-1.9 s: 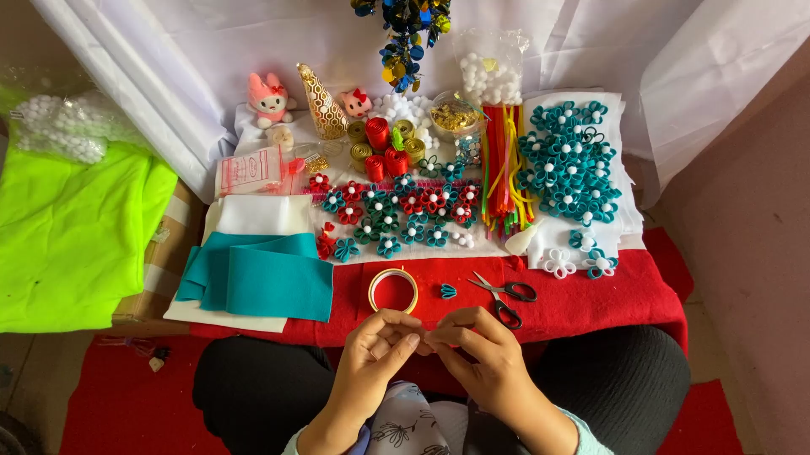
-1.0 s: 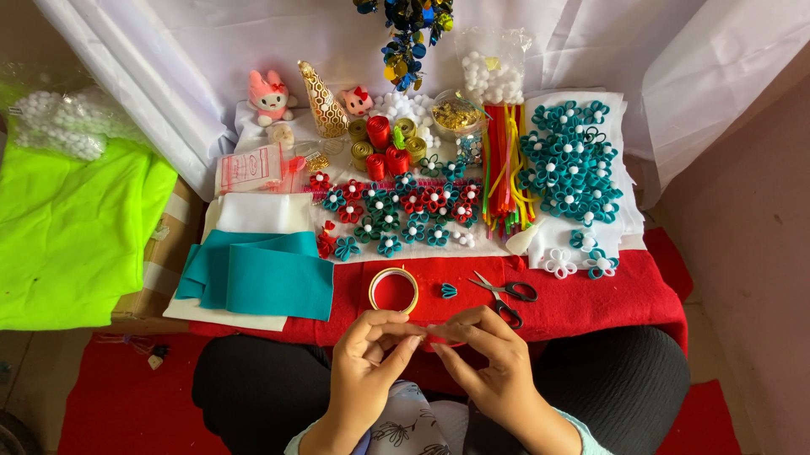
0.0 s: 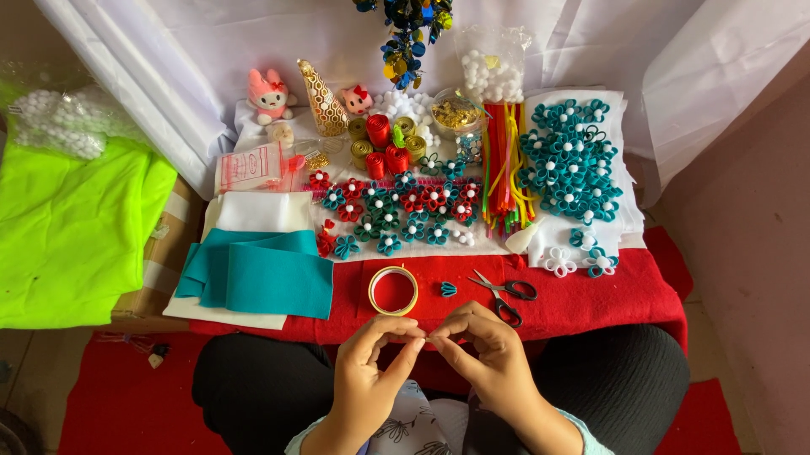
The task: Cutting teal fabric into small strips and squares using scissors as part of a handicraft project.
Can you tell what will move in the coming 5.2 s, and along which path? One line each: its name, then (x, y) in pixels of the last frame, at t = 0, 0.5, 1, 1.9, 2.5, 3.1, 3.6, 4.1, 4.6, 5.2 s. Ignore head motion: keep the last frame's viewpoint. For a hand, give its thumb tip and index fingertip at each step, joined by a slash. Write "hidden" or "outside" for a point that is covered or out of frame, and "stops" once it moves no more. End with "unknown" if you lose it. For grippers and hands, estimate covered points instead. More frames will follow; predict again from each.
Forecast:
small bundle of teal fabric loops: (448, 289) (448, 289) (448, 289) (448, 289) (454, 292) (457, 297) (438, 336) stops
tiny piece of tape: (427, 337) (427, 340) (426, 340) (429, 337) (491, 319) (486, 332) (453, 344) stops
left hand: (421, 347)/(418, 327) (420, 348)/(417, 319) (419, 351)/(412, 311) (423, 348)/(415, 313) (450, 304)/(457, 282) (461, 307)/(465, 294) (440, 352)/(443, 334) (443, 351)/(444, 331) (443, 352)/(444, 335) (443, 352)/(441, 339)
right hand: (437, 345)/(435, 343) (438, 342)/(433, 342) (437, 344)/(430, 345) (441, 341)/(437, 343) (502, 327)/(498, 326) (496, 339)/(493, 341) (464, 353)/(463, 351) (462, 351)/(460, 345) stops

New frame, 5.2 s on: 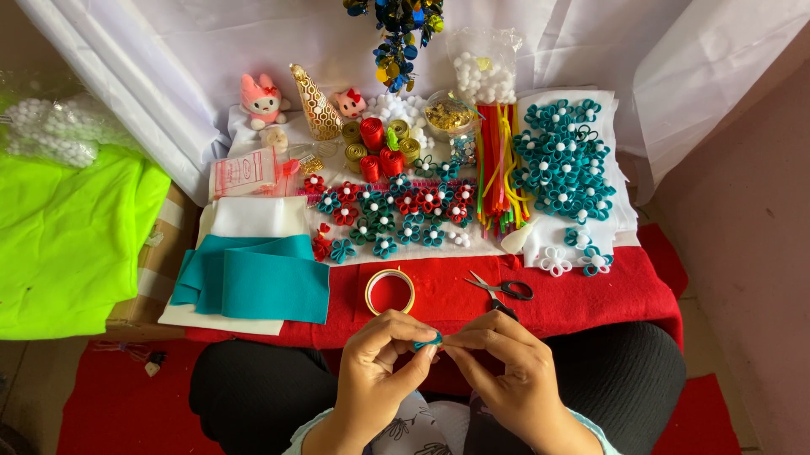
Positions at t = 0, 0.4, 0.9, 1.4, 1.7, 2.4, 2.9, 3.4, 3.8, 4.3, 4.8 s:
wide teal fabric band: (267, 282) (267, 282) (267, 282) (267, 282) (267, 282) (267, 282) (267, 282) (267, 282) (267, 282) (266, 279) (318, 287)
small bundle of teal fabric loops: (428, 341) (427, 345) (430, 348) (430, 347) (431, 347) (434, 303) (444, 288) (436, 293) stops
left hand: (436, 354)/(434, 340) (432, 358)/(429, 344) (433, 362)/(430, 347) (433, 362)/(430, 347) (434, 362)/(431, 346) (431, 313)/(432, 300) (439, 291)/(438, 291) (339, 305)/(321, 287) (290, 322)/(272, 320) (311, 304)/(305, 304) (391, 317)/(375, 288)
right hand: (452, 355)/(449, 344) (453, 359)/(448, 348) (454, 359)/(452, 354) (455, 359)/(451, 355) (452, 358)/(453, 353) (490, 304)/(488, 294) (506, 315)/(514, 289) (506, 313)/(517, 296) (507, 311)/(517, 295) (510, 310)/(518, 293) (490, 312)/(487, 291)

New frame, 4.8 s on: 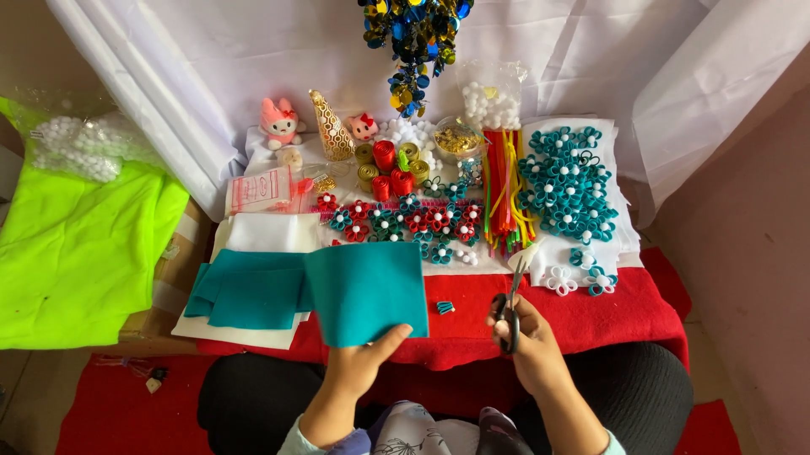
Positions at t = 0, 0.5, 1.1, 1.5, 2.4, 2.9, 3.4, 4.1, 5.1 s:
black-handled scissors: (510, 307) (498, 280) (450, 371) (445, 371) (449, 369) stops
wide teal fabric band: (344, 291) (367, 313) (354, 292) (361, 294) (366, 295) (368, 295) (370, 295) (371, 297) (372, 302)
left hand: (403, 329)/(387, 300) (434, 359)/(423, 339) (412, 332)/(389, 308) (419, 334)/(397, 314) (423, 337)/(398, 318) (423, 337)/(399, 319) (424, 337)/(399, 317) (424, 338)/(400, 320) (426, 347)/(402, 320)
right hand: (497, 326)/(494, 306) (460, 298)/(469, 284) (428, 398)/(425, 356) (416, 398)/(419, 366) (416, 397)/(423, 370) (416, 397)/(419, 365) (416, 395)/(427, 377) (416, 395)/(437, 388) (419, 387)/(435, 384)

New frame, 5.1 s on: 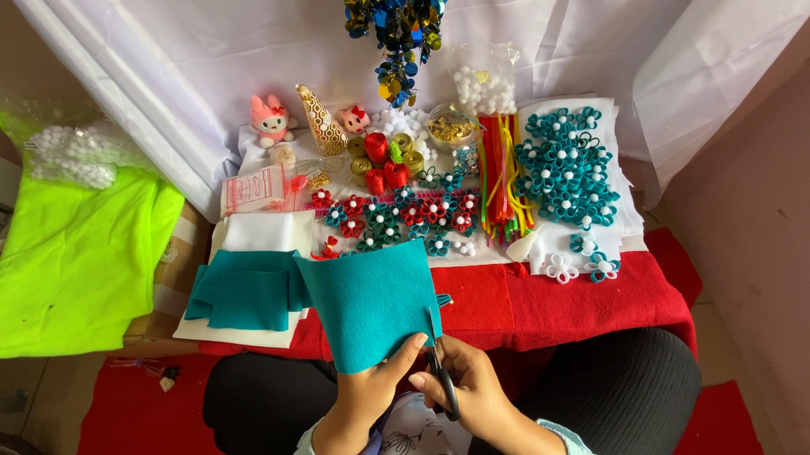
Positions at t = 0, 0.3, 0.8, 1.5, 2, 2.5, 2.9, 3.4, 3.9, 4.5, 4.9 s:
black-handled scissors: (437, 364) (436, 363) (438, 359) (438, 357) (439, 356) (441, 351) (441, 350) (442, 348) stops
left hand: (418, 341)/(394, 314) (418, 341)/(394, 314) (420, 341)/(395, 314) (419, 343)/(395, 317) (420, 344)/(396, 321) (425, 348)/(404, 317) (425, 349)/(405, 320) (427, 350)/(407, 317) (426, 360)/(402, 324) (426, 361)/(412, 341) (426, 359)/(417, 343)
right hand: (414, 381)/(431, 377) (412, 379)/(438, 381) (413, 377)/(436, 376) (416, 369)/(425, 368) (418, 371)/(426, 366) (417, 366)/(420, 355) (417, 365)/(423, 356) (419, 366)/(425, 355) (421, 375)/(415, 334) (431, 376)/(417, 341) (424, 371)/(421, 346)

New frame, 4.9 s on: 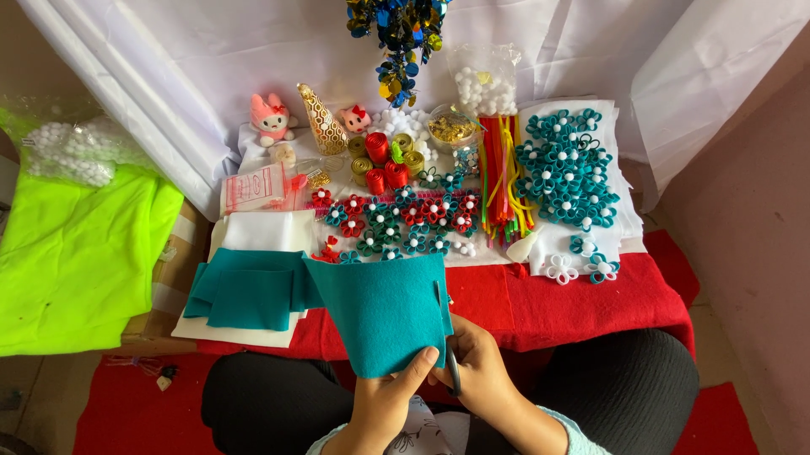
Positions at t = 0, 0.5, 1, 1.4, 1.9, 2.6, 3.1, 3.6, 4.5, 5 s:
black-handled scissors: (448, 343) (448, 339) (453, 338) (454, 340) (454, 341) (454, 336) (455, 333) (457, 332) (462, 309) (440, 341)
wide teal fabric band: (364, 307) (366, 297) (369, 302) (370, 304) (371, 306) (370, 309) (370, 310) (370, 310) (333, 280) (265, 277)
narrow teal fabric strip: hidden hidden hidden hidden hidden hidden hidden hidden (467, 286) (435, 317)
left hand: (428, 357)/(419, 341) (408, 356)/(390, 334) (399, 355)/(406, 348) (402, 356)/(409, 348) (401, 357)/(412, 360) (405, 360)/(412, 355) (404, 360)/(411, 367) (407, 360)/(410, 376) (351, 311)/(355, 315) (394, 313)/(414, 300)
right hand: (425, 369)/(422, 345) (423, 356)/(425, 341) (431, 360)/(427, 339) (432, 362)/(428, 343) (423, 363)/(426, 342) (428, 353)/(426, 336) (426, 352)/(425, 326) (428, 349)/(431, 330) (443, 309)/(457, 316) (429, 356)/(439, 349)

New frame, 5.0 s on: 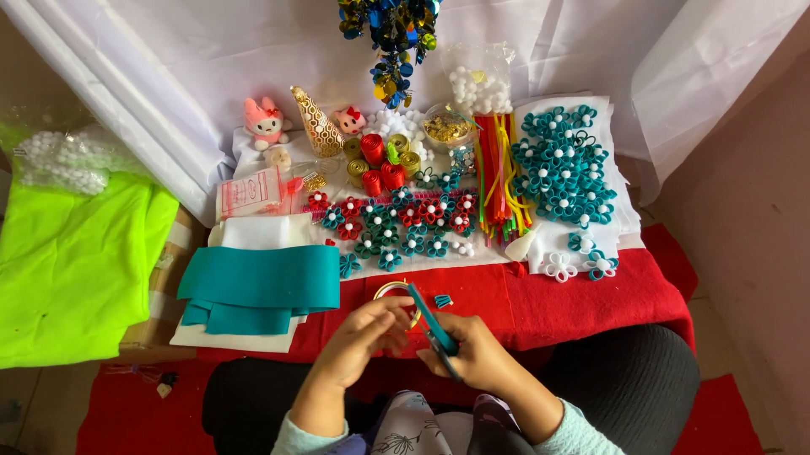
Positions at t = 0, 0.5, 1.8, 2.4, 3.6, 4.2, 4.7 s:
black-handled scissors: (437, 344) (484, 312) (479, 338) stops
narrow teal fabric strip: (432, 320) (413, 297) (434, 330) (434, 330) (432, 334) (433, 326) (434, 328)
left hand: (390, 317)/(411, 303) (406, 310)/(415, 304) (434, 339)/(428, 326) (425, 336)/(422, 316) (428, 337)/(415, 308) (437, 336)/(425, 322) (434, 336)/(430, 324)
right hand: (426, 359)/(436, 352) (457, 323)/(460, 301) (450, 351)/(468, 331) (446, 354)/(461, 330) (445, 352)/(456, 334) stops

